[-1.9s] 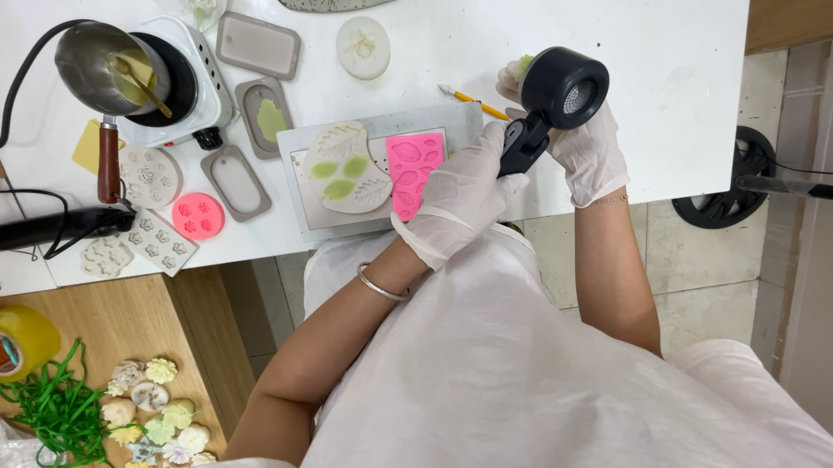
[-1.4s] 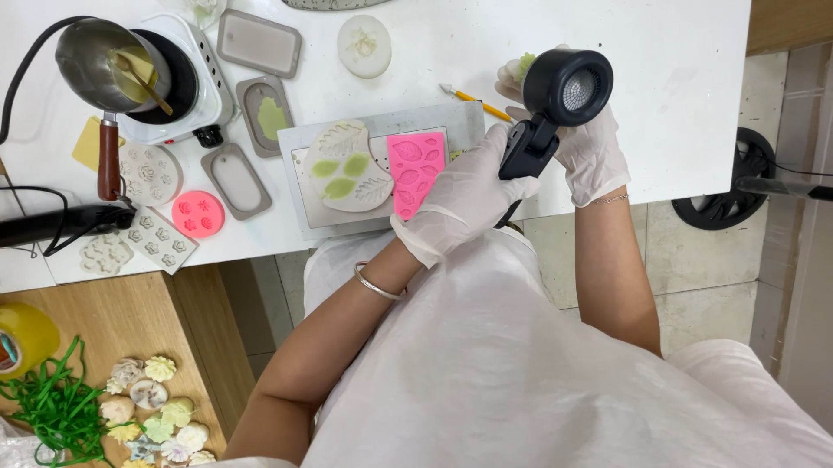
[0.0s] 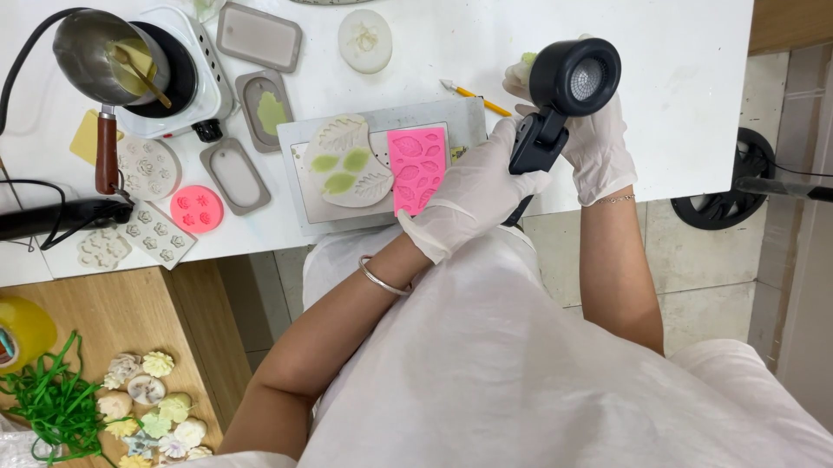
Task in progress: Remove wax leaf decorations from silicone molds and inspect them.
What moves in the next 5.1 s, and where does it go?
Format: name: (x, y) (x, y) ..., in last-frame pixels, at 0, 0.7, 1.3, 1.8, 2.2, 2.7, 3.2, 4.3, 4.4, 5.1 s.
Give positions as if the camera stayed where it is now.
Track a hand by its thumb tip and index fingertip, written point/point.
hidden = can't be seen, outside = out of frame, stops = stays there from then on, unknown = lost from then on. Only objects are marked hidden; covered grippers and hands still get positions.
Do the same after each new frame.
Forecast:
black handheld fan: (553, 110) (559, 123) (562, 120) (568, 126) (551, 109) (551, 109) (573, 130) (569, 129) (566, 125) (548, 118)
green wax leaf: (528, 60) (531, 69) (534, 70) (539, 69) (522, 76) (520, 78) (540, 70) (533, 63) stops
left hand: (544, 174)/(520, 143) (549, 189)/(521, 156) (540, 187)/(523, 138) (546, 193)/(530, 130) (553, 174)/(531, 136) (555, 171)/(531, 143) (542, 196)/(532, 130) (548, 194)/(531, 143) (556, 187)/(539, 133) (547, 175)/(543, 139)
right hand: (584, 49)/(531, 67) (601, 47)/(526, 71) (608, 45)/(519, 67) (609, 42)/(535, 88) (563, 59)/(527, 73) (567, 58)/(533, 71) (612, 44)/(520, 71) (636, 54)/(560, 82) (643, 59)/(585, 80) (594, 69)/(578, 72)

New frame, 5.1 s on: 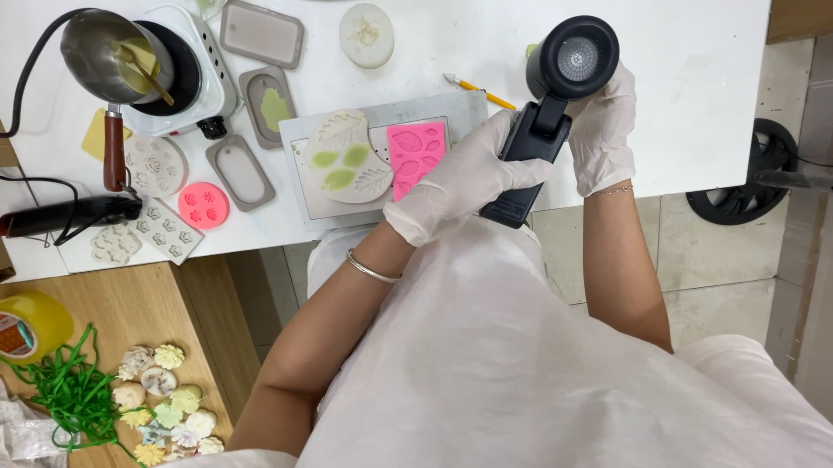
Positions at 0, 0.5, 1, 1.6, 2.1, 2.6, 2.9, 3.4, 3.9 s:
black handheld fan: (551, 110) (554, 116) (543, 105) (537, 97) (564, 128) (593, 147) (595, 145) (599, 136) (587, 120)
green wax leaf: hidden hidden hidden (562, 89) (568, 92) (575, 95) (585, 91) hidden hidden
left hand: (549, 169)/(546, 133) (547, 171)/(537, 138) (545, 163)/(534, 134) (541, 149)/(544, 121) (558, 184)/(548, 128) (569, 209)/(545, 172) (574, 203)/(553, 164) (605, 184)/(586, 155) (599, 167)/(582, 145)
right hand: (601, 60)/(584, 63) (599, 72)/(582, 70) (591, 66)/(583, 72) (575, 61)/(559, 69) (602, 53)/(551, 72) (626, 79)/(569, 98) (635, 80)/(571, 102) (622, 77)/(581, 91) (596, 68)/(571, 82)

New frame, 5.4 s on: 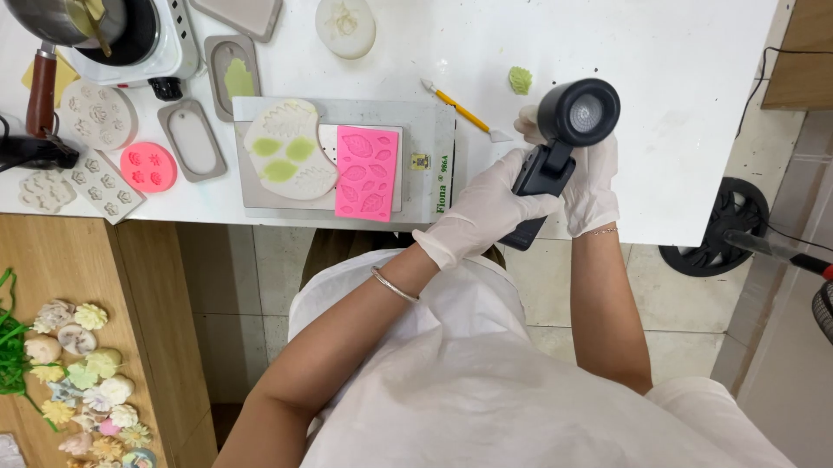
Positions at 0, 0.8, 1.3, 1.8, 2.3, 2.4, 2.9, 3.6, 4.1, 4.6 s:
black handheld fan: (557, 155) (565, 155) (557, 149) (569, 134) (589, 137) (590, 146) (584, 144) (578, 139) (586, 165) (574, 168)
green wax leaf: hidden (550, 106) (554, 101) (558, 97) (562, 93) (567, 92) (565, 92) (561, 89) (570, 99) (559, 103)
left hand: (558, 205)/(546, 172) (551, 208)/(541, 160) (560, 198)/(541, 176) (573, 184)/(564, 153) (564, 194)/(556, 149) (557, 201)/(548, 161) (557, 198)/(544, 161) (578, 187)/(574, 165) (551, 219)/(545, 175) (530, 208)/(529, 173)
right hand: (594, 96)/(544, 109) (596, 96)/(546, 105) (599, 89)/(545, 101) (592, 91)/(545, 99) (607, 80)/(547, 97) (613, 75)/(548, 96) (622, 74)/(552, 100) (601, 85)/(558, 96) (621, 82)/(557, 96) (621, 82)/(549, 106)

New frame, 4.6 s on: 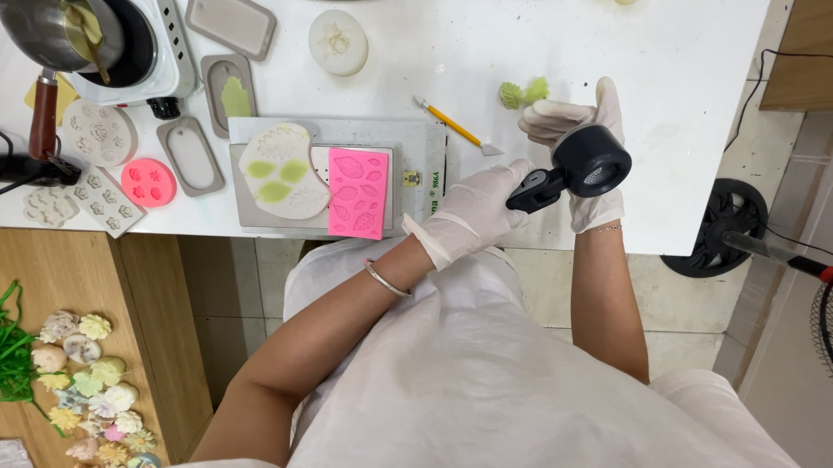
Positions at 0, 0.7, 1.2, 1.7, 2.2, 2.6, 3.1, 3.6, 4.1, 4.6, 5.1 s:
black handheld fan: (566, 177) (562, 191) (580, 159) (567, 162) (587, 159) (582, 159) (575, 158) (571, 160) (576, 155) (579, 150) (576, 149)
left hand: (523, 216)/(522, 181) (524, 230)/(528, 196) (560, 202)/(560, 153) (505, 264)/(494, 243) (212, 249)/(235, 239) (115, 220)/(131, 207) (79, 212)/(69, 190) (66, 225)/(88, 186) (57, 238)/(103, 183) (168, 207)/(192, 189) (208, 208)/(207, 182)
right hand: (614, 88)/(542, 113) (607, 96)/(598, 100) (590, 152)/(588, 142) (562, 150)/(582, 140) (581, 149)/(603, 138) (578, 147)/(599, 140) (571, 144)/(593, 140) (569, 148)/(592, 139) (571, 145)/(597, 131) stops

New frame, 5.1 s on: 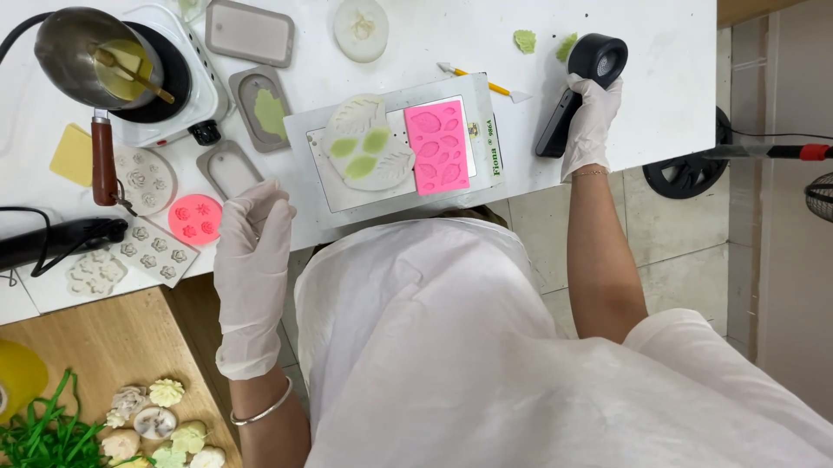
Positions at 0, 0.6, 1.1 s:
black handheld fan: (579, 88) (576, 94) (559, 121)
left hand: (285, 208)/(274, 186) (346, 150)/(323, 125) (387, 148)/(336, 83)
right hand: (575, 80)/(593, 64) (570, 82)/(590, 67) (540, 110)/(572, 100)

